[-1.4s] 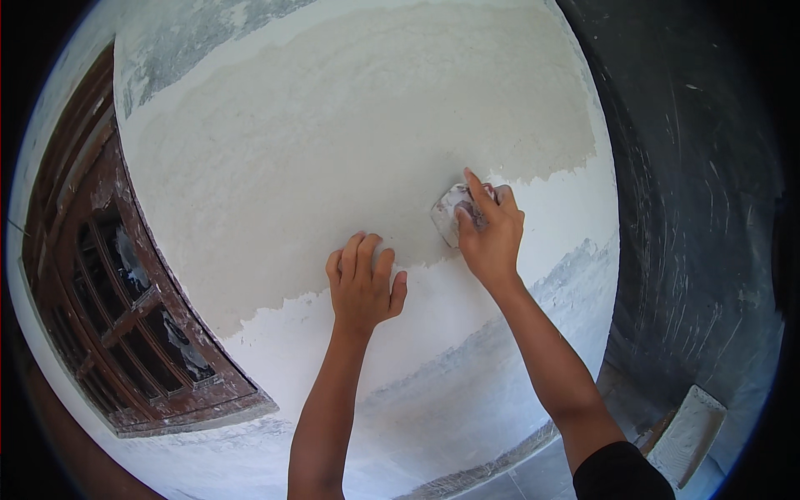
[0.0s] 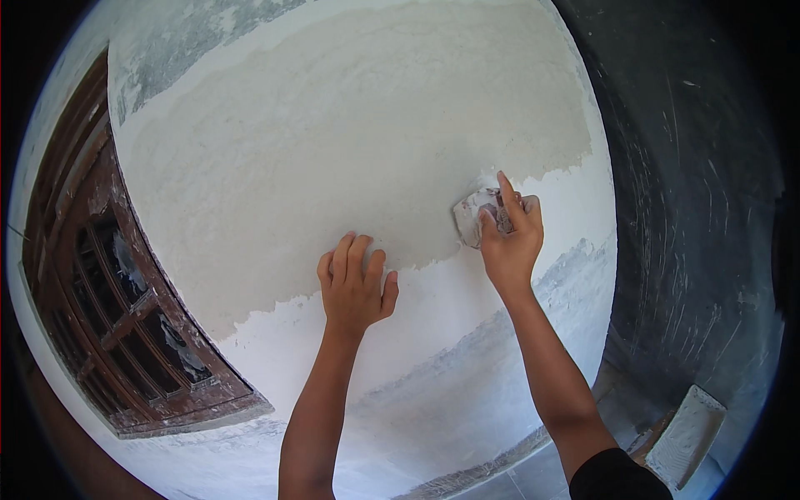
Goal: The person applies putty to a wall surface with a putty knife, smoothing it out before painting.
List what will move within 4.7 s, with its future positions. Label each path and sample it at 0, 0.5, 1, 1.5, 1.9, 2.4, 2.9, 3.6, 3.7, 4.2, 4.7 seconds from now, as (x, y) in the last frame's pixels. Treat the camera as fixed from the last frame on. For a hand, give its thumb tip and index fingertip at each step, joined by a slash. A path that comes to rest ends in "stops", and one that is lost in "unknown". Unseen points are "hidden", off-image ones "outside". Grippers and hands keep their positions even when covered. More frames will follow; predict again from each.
putty-stained flat scraper blade: (479, 216) (495, 220) (423, 234) (506, 217) (440, 235) (501, 197) (442, 205) (486, 183) (449, 193) (523, 205) (636, 222)
left hand: (388, 271)/(378, 251) (387, 271)/(377, 252) (388, 270)/(377, 254) (386, 270)/(376, 252) (388, 269)/(378, 252) (389, 269)/(378, 255) (389, 270)/(378, 254) (386, 270)/(376, 253) (387, 268)/(376, 250) (410, 261)/(397, 245) (592, 255)/(588, 237)
right hand: (480, 219)/(490, 179) (496, 221)/(511, 185) (444, 233)/(445, 192) (509, 217)/(530, 185) (452, 240)/(452, 197) (505, 196)/(519, 159) (445, 203)/(452, 163) (488, 182)/(503, 146) (454, 193)/(466, 152) (534, 201)/(543, 164) (647, 220)/(651, 188)

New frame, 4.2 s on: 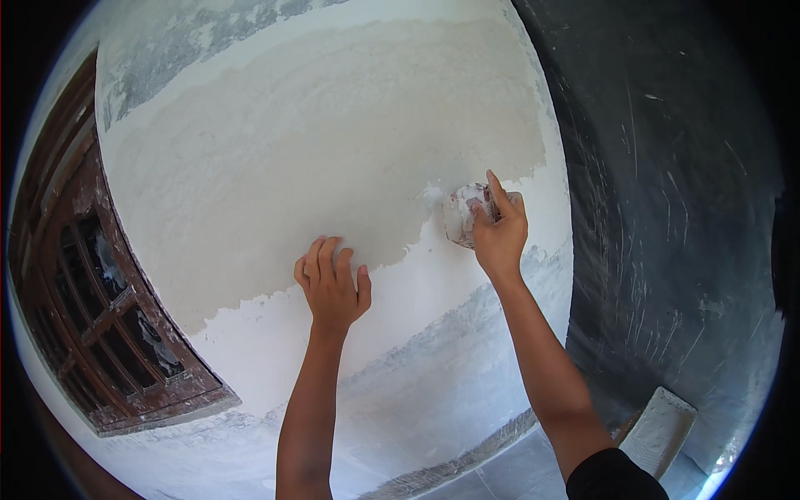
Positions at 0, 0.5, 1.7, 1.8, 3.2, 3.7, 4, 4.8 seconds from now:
putty-stained flat scraper blade: (469, 214) (585, 231) (704, 377) (702, 388) (654, 471) (648, 475) (654, 458) (654, 441)
left hand: (359, 265)/(347, 251) (536, 262)/(532, 245) (682, 368)/(685, 356) (680, 380)/(683, 369) (602, 471)/(589, 479) (604, 463)/(596, 474) stops
right hand: (479, 211)/(489, 175) (597, 228)/(603, 198) (712, 379)/(723, 363) (708, 391)/(715, 379) (645, 479)/(656, 466) (639, 474)/(650, 467) (652, 466)/(657, 455) (658, 446)/(657, 432)

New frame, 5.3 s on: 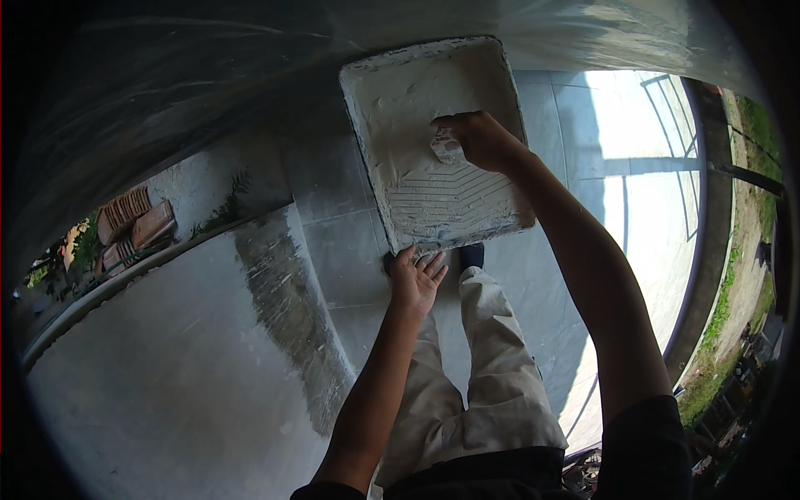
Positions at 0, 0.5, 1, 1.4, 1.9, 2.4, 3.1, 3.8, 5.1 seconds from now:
putty-stained flat scraper blade: (448, 141) (455, 140) (440, 144) (444, 144) (454, 157) (438, 188) (416, 189) (99, 351) hidden
left hand: (412, 245)/(420, 247) (409, 248)/(418, 252) (404, 249)/(414, 252) (405, 246)/(418, 247) (404, 243)/(420, 240) (398, 243)/(409, 248) (354, 246)/(355, 235) (121, 444)/(104, 402) unknown
right hand: (458, 138)/(434, 124) (463, 131)/(444, 117) (450, 135)/(427, 126) (451, 133)/(430, 122) (458, 151)/(444, 129) (437, 183)/(444, 160) (434, 184)/(425, 171) (94, 345)/(83, 319) unknown

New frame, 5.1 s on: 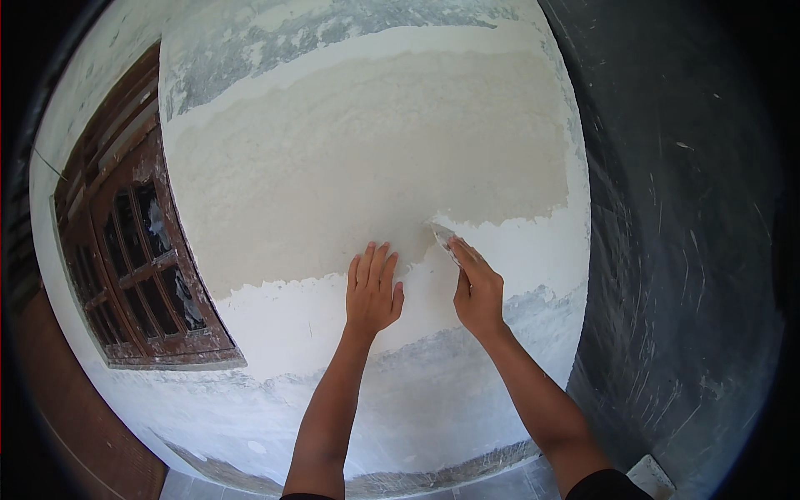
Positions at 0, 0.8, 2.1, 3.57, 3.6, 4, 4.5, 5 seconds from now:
putty-stained flat scraper blade: (445, 237) (449, 268) (449, 207) (462, 198) (484, 193) (446, 225) (491, 214) (467, 218)
left hand: (397, 284)/(392, 254) (404, 296)/(402, 271) (402, 283)/(395, 261) unknown
right hand: (462, 271)/(453, 242) (465, 294)/(463, 260) (459, 214)/(446, 184) (464, 208)/(459, 175) (467, 207)/(464, 173) (478, 220)/(478, 187) (497, 225)/(498, 191) (473, 224)/(470, 190)

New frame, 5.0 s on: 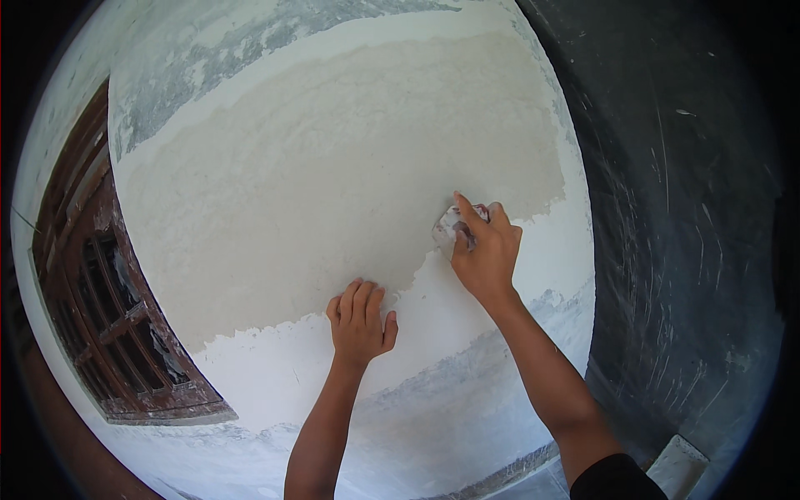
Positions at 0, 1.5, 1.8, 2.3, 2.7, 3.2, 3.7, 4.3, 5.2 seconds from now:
putty-stained flat scraper blade: (456, 229) (457, 215) (465, 216) (421, 264) (482, 227) (462, 219) (436, 231) (517, 248) (686, 338)
right hand: (464, 235)/(457, 196) (465, 222)/(460, 181) (474, 223)/(472, 182) (448, 260)/(441, 219) (483, 236)/(490, 196) (469, 225)/(466, 185) (447, 235)/(442, 191) (536, 245)/(532, 204) (700, 342)/(704, 305)

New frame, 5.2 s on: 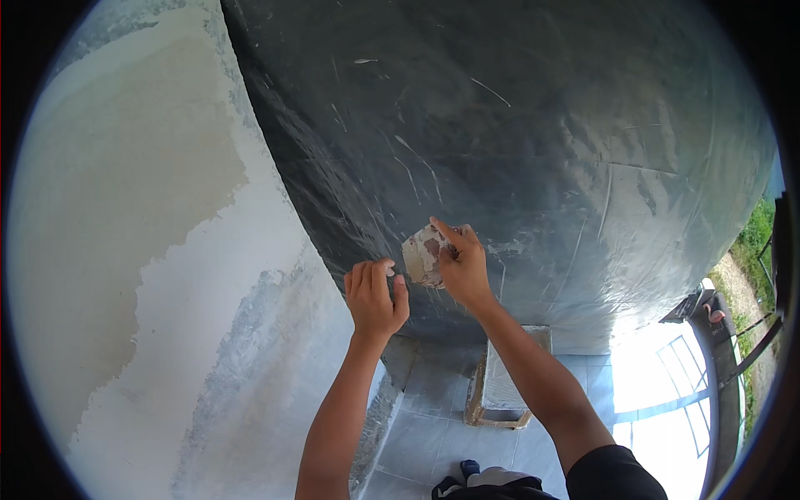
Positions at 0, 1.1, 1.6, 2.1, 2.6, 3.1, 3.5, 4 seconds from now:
putty-stained flat scraper blade: (428, 255) (541, 358) (539, 383) (539, 385) (538, 387) (535, 392) (521, 394) (504, 382)
left hand: (400, 276)/(392, 264) (509, 370)/(511, 356) (499, 411)/(498, 398) (486, 426)/(483, 428) (481, 428)/(477, 431) (478, 407)/(483, 416) (474, 409)/(475, 421) (460, 395)/(454, 394)
right hand: (446, 252)/(434, 220) (551, 358)/(549, 351) (542, 391)/(539, 382) (535, 396)/(533, 383) (532, 396)/(531, 384) (524, 400)/(526, 392) (528, 395)/(527, 388) (514, 381)/(509, 378)

